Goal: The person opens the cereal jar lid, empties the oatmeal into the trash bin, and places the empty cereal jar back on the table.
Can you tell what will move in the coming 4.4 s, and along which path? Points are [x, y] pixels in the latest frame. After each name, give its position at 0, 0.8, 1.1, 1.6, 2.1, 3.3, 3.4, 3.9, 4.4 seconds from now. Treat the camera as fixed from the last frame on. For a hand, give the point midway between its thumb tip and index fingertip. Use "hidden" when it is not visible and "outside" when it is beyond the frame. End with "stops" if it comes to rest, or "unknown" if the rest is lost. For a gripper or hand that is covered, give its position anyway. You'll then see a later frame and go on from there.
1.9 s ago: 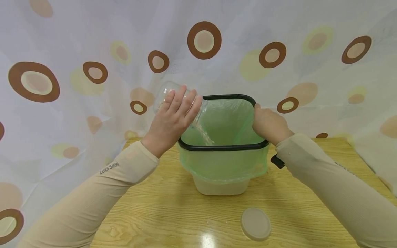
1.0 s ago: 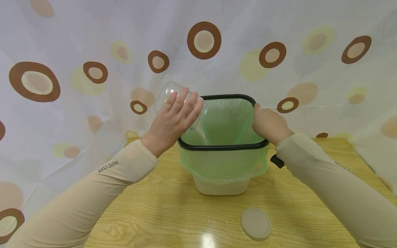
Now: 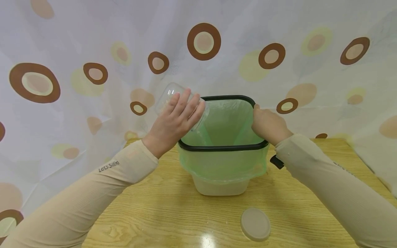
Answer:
clear plastic cereal jar: [182, 107] [182, 106] [183, 105] [185, 107] [186, 108] [188, 109] [188, 109] [189, 105] [187, 95]
left hand: [198, 106] [199, 107] [200, 106] [202, 107] [203, 109] [206, 112] [206, 113] [207, 108] [208, 104]

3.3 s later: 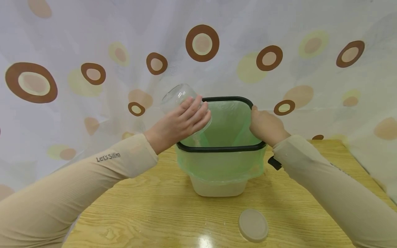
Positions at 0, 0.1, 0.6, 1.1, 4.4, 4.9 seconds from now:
clear plastic cereal jar: [186, 110] [187, 110] [187, 106] [185, 96] [184, 93] [189, 95]
left hand: [204, 113] [204, 114] [205, 110] [206, 106] [197, 95] unknown

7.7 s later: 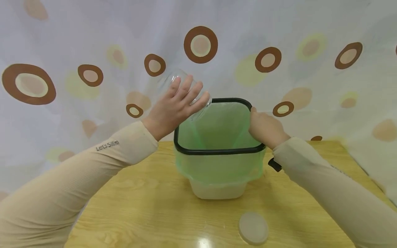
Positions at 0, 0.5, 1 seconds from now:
clear plastic cereal jar: [184, 95] [182, 98] [176, 105]
left hand: [200, 96] [198, 100] [189, 103]

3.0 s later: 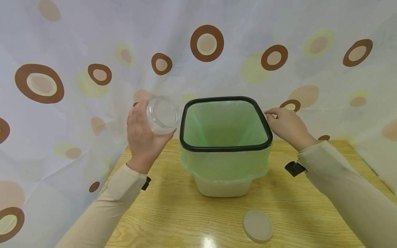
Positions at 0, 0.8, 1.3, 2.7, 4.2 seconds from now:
clear plastic cereal jar: [156, 116] [153, 130] [155, 143] [160, 164] [173, 187]
left hand: [168, 114] [162, 128] [164, 140] [169, 160] [178, 179]
right hand: [268, 114] [273, 118] [276, 121] [279, 127] [283, 131]

